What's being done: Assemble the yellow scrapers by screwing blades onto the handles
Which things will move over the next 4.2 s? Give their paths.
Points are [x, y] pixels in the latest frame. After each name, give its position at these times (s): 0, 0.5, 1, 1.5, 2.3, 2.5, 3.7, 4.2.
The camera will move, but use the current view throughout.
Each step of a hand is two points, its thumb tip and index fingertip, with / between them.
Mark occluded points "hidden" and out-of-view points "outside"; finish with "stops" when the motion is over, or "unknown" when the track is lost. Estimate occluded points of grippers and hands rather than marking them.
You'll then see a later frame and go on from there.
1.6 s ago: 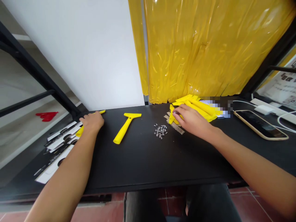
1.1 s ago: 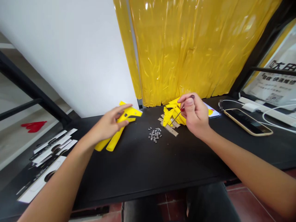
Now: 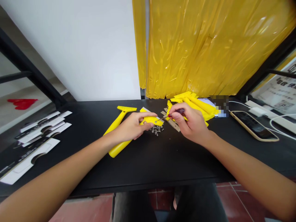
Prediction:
yellow scraper handle: [132, 135] [133, 138] [133, 138] [132, 139] [136, 138] [138, 137] [135, 134] [137, 135]
small dark-handled screwdriver: [171, 115] [170, 117] [170, 117] [166, 119] [174, 120] [175, 119] [171, 116] [169, 113]
metal scraper blade: [148, 111] [148, 114] [149, 115] [151, 117] [159, 122] [160, 121] [148, 109] [147, 109]
yellow blade clamp plate: [153, 120] [154, 121] [154, 122] [154, 125] [158, 126] [159, 125] [148, 112] [147, 112]
left hand: [155, 125]/[157, 117] [157, 125]/[158, 118] [157, 127]/[159, 119] [156, 130]/[160, 122] [159, 133]/[164, 125] [159, 124]/[159, 113] [153, 114]/[151, 125] [150, 112]/[150, 131]
right hand: [171, 115]/[170, 115] [170, 116]/[169, 116] [170, 117]/[169, 116] [166, 119]/[165, 119] [174, 119]/[175, 124] [173, 114]/[175, 119] [169, 114]/[167, 102] [168, 112]/[167, 105]

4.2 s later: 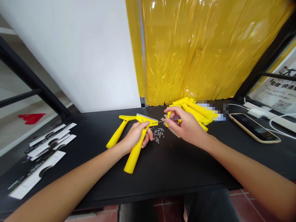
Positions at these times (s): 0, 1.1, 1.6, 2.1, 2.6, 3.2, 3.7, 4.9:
metal scraper blade: [148, 117] [148, 118] [150, 118] [149, 117] [152, 120] [156, 124] [155, 123] [153, 122]
yellow blade clamp plate: [147, 120] [148, 121] [149, 121] [148, 120] [151, 123] [155, 128] [154, 128] [153, 127]
left hand: [150, 121]/[152, 138] [152, 121]/[153, 139] [153, 122]/[153, 141] [153, 122]/[153, 139] [155, 125]/[155, 138] stops
right hand: [167, 120]/[165, 113] [169, 120]/[166, 110] [169, 119]/[166, 113] [169, 118]/[166, 114] [168, 119]/[168, 116] [166, 126]/[164, 125] [166, 127]/[164, 127] [163, 130]/[161, 128]

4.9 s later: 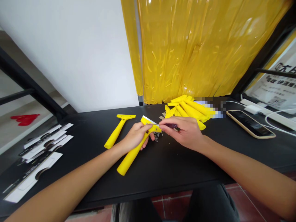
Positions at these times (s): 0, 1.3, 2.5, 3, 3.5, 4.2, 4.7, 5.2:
left hand: [154, 125]/[154, 136] [155, 127]/[154, 139] [153, 125]/[152, 126] stops
right hand: [161, 128]/[160, 126] [164, 134]/[162, 134] [165, 122]/[162, 117] stops

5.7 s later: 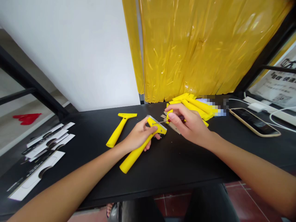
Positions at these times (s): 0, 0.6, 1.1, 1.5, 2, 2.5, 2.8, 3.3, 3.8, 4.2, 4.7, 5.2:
yellow scraper handle: [139, 147] [139, 146] [137, 144] [133, 142] [134, 140] [149, 125] [152, 125] [156, 134] [155, 132] [156, 134] [157, 134] [153, 131]
small dark-handled screwdriver: [170, 120] [171, 117] [169, 118] [171, 116] [174, 108] [187, 109] [174, 116] [168, 129] [167, 128] [167, 130] [169, 129] hidden
metal scraper blade: [158, 123] [160, 122] [159, 122] [155, 120] [153, 111] [159, 120] [161, 121] [164, 132] [163, 130] [163, 132] [161, 130] [159, 128]
yellow blade clamp plate: [157, 126] [159, 126] [158, 126] [154, 123] [152, 115] [155, 122] [157, 123] [161, 132] [160, 131] [159, 132] [161, 131] [170, 116]
left hand: [159, 126]/[157, 125] [161, 127]/[159, 126] [158, 125]/[156, 132] [154, 124]/[153, 127] [152, 120]/[150, 121] [151, 129]/[155, 126] [152, 130]/[153, 129] [155, 138]/[153, 135] [154, 136]/[151, 134] [154, 136]/[151, 134] [155, 137]/[152, 135] [152, 134]/[153, 131]
right hand: [169, 119]/[166, 112] [171, 119]/[168, 114] [168, 121]/[167, 121] [171, 118]/[170, 116] [175, 106]/[175, 109] [183, 102]/[180, 110] [163, 119]/[164, 121] [163, 145]/[154, 117] [162, 139]/[154, 118] [163, 145]/[153, 119] [164, 144]/[154, 117] [171, 122]/[169, 111]

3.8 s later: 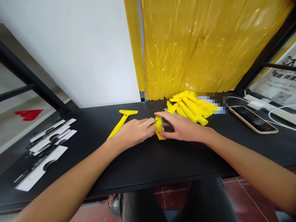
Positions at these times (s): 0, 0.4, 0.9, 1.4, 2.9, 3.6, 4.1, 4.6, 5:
yellow scraper handle: [155, 128] [156, 130] [157, 130] [154, 127] [122, 128] [130, 127] [134, 132] [142, 145] [139, 145]
small dark-handled screwdriver: [167, 124] [167, 126] [169, 124] hidden [179, 125] [177, 118] [195, 131] stops
metal scraper blade: [163, 126] [163, 128] [161, 126] [159, 124] [171, 117] [172, 127] [173, 126] [174, 116] [165, 120]
yellow blade clamp plate: [160, 127] [159, 128] [161, 127] [170, 112] [167, 113] hidden hidden hidden hidden
left hand: [154, 132]/[151, 130] [154, 132]/[151, 130] [155, 133]/[152, 131] [152, 130]/[154, 127] [133, 114]/[128, 112] [144, 115]/[136, 101] [152, 119]/[151, 117] [159, 124]/[156, 127] [162, 126]/[161, 131]
right hand: [162, 135]/[154, 115] [162, 140]/[153, 115] [164, 139]/[154, 113] [171, 118]/[169, 108] [176, 128]/[181, 130] [167, 120]/[174, 124] [176, 125]/[173, 124] [171, 116]/[173, 116] [163, 118]/[162, 122]

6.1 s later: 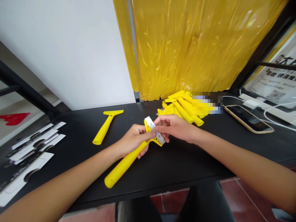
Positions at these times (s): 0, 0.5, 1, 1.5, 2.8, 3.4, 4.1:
yellow blade clamp plate: hidden hidden hidden [175, 109] [156, 125] [155, 128] [154, 128]
left hand: [160, 133]/[159, 140] [159, 133]/[159, 138] [158, 132]/[156, 139] [157, 133]/[156, 139] [155, 133]/[154, 139] [158, 132]/[156, 137] [153, 126]/[146, 137]
right hand: [152, 130]/[154, 130] [153, 131]/[152, 131] [170, 114]/[163, 110] [166, 114]/[176, 115] [156, 126]/[158, 129] [153, 129]/[158, 130] [153, 134]/[147, 111]

